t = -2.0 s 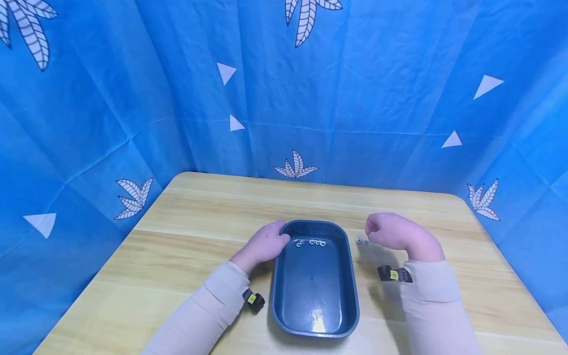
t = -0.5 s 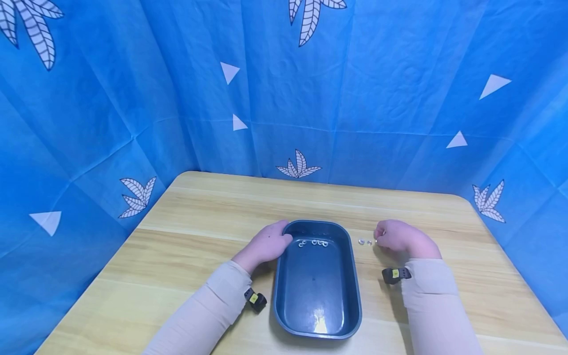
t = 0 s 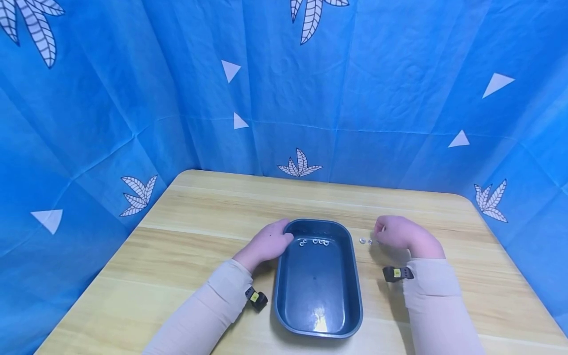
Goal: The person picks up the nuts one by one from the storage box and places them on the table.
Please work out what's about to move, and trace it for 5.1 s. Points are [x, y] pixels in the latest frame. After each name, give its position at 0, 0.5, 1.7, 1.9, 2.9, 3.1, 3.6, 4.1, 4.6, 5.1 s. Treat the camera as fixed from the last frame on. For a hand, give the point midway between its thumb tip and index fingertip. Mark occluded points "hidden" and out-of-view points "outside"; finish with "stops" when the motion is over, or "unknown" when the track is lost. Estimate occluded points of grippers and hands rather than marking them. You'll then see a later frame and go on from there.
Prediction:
silver hex nut: [326, 242] [326, 242] [326, 242] [326, 242] hidden hidden hidden hidden [320, 258] [320, 260]
right hand: [374, 237] [365, 232] [329, 243] [319, 243] [308, 252] [310, 252] [316, 253] [319, 259] [319, 261] [322, 268]

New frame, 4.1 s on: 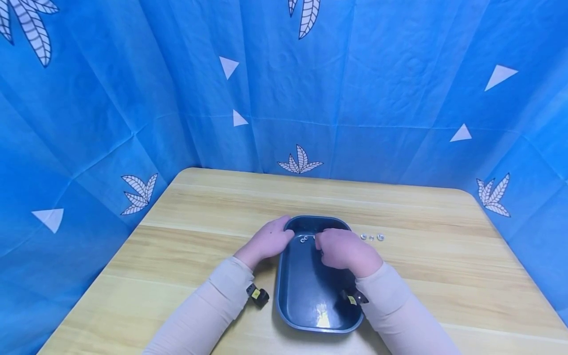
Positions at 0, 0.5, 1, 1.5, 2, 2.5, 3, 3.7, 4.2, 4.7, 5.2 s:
silver hex nut: hidden [320, 255] [320, 258] [319, 257] [319, 251] [323, 249] [325, 248] [329, 245] [340, 236] [354, 229] [367, 222]
right hand: [319, 256] [319, 258] [322, 265] [320, 263] [320, 256] [325, 254] [326, 253] [329, 250] [340, 242] [352, 234] [364, 228]

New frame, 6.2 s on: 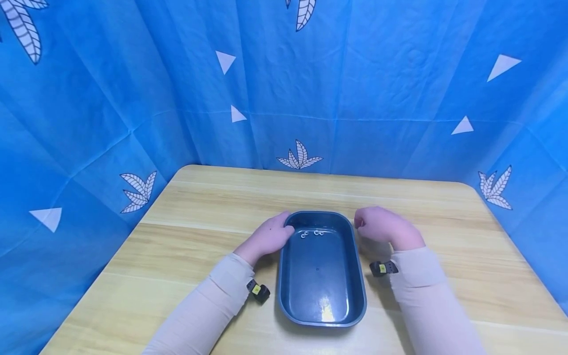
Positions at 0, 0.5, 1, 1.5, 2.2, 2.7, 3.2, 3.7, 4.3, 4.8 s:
right hand: [357, 229] [354, 230] [354, 230] [355, 221] [345, 218] [334, 227] [321, 236] [312, 242] [307, 243] [307, 239]

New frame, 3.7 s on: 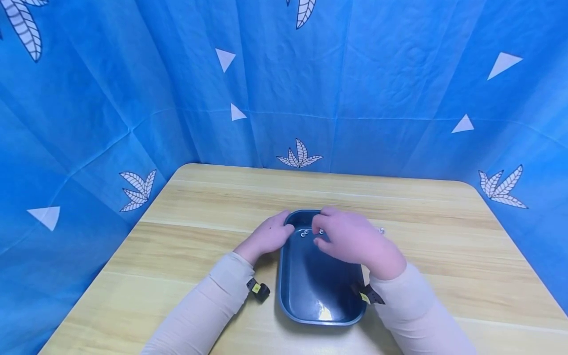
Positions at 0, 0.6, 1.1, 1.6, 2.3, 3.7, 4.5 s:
small silver hex nut: [303, 235] [303, 235] [303, 235] [303, 235] hidden [316, 250] [319, 249]
right hand: [312, 241] [307, 241] [307, 238] [308, 239] [304, 245] [317, 252] [318, 255]

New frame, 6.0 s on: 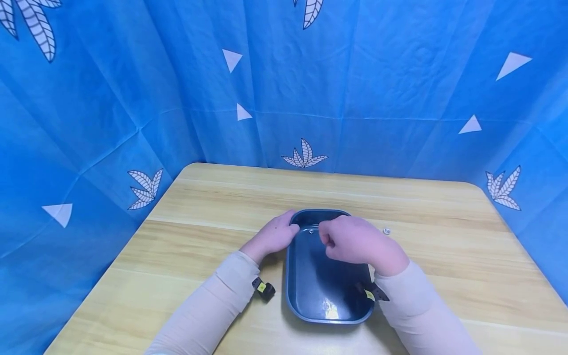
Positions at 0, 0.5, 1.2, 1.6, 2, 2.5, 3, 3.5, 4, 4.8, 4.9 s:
small silver hex nut: [328, 244] [338, 237] [348, 229] [353, 225] [357, 223] [360, 220] [364, 218] stops
right hand: [330, 246] [335, 242] [347, 232] [351, 230] [353, 227] [355, 224] [359, 222] [361, 223] stops

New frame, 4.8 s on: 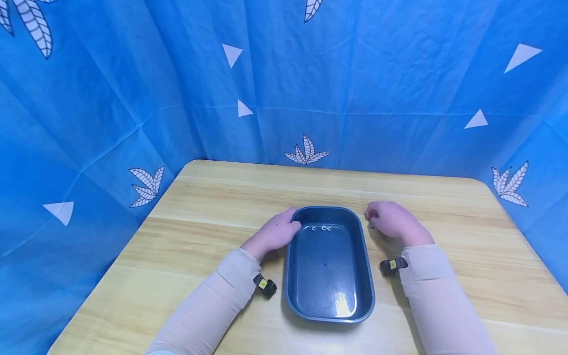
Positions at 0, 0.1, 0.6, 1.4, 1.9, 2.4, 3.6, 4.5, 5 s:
right hand: [366, 220] [368, 219] [371, 217] [363, 229] [359, 224] [354, 212] [308, 228] [312, 239] [311, 242]

